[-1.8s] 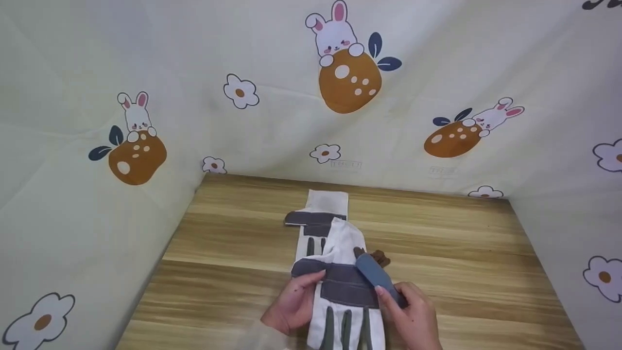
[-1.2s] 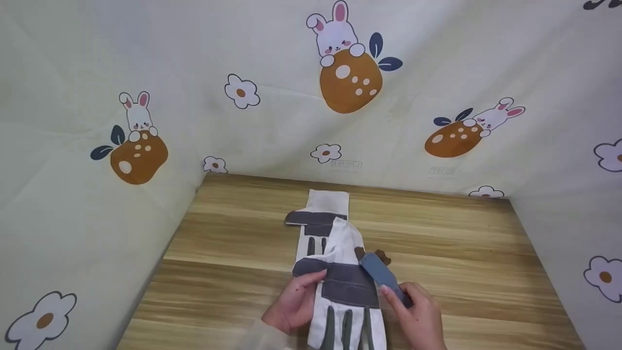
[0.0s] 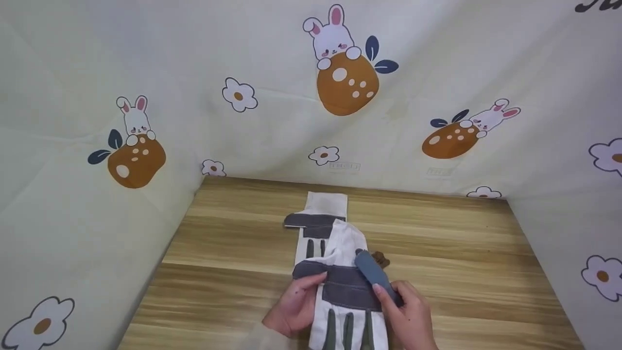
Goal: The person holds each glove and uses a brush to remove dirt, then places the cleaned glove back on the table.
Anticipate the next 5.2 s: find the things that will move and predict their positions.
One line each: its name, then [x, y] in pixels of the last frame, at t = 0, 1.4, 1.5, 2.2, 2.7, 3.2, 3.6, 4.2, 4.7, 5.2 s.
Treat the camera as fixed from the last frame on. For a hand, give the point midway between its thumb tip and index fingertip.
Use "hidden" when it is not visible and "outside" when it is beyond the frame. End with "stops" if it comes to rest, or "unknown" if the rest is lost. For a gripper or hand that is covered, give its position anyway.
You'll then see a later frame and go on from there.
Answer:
blue brush: [377, 278] [374, 278] [377, 278] [385, 276] [387, 275] [393, 274] [394, 274] [397, 273] [397, 275] [394, 282]
small brown dirt clump: [360, 252] [359, 251] [358, 250] [362, 252] [363, 251] [370, 249] [373, 249] [376, 249] hidden hidden
right hand: [376, 291] [374, 292] [376, 291] [385, 292] [387, 291] [392, 290] [394, 289] [396, 289] [395, 291] [393, 296]

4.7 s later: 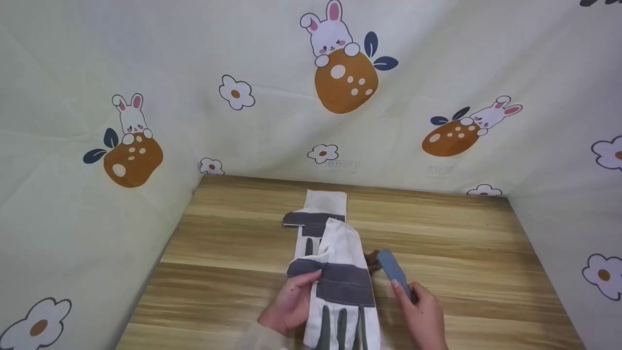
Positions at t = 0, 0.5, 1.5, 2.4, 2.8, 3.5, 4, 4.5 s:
white and grey work glove: [340, 284] [337, 281] [325, 281] [321, 274] [320, 266] [318, 257] [319, 257] [290, 246]
blue brush: [397, 274] [393, 281] [401, 287] [399, 286] [396, 276] stops
left hand: [324, 274] [320, 268] [308, 273] [306, 267] [305, 257] [304, 251] [302, 250] [272, 240]
right hand: [394, 290] [392, 295] [399, 303] [398, 301] [394, 292] stops

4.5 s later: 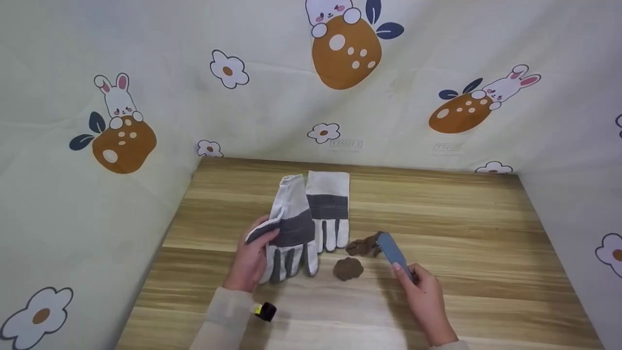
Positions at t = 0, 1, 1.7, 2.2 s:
white and grey work glove: [291, 230] [256, 226] stops
blue brush: [397, 258] [398, 258] [405, 256] [422, 253]
left hand: [272, 225] [236, 219] [229, 214] [229, 215]
right hand: [396, 274] [397, 273] [403, 271] [419, 269]

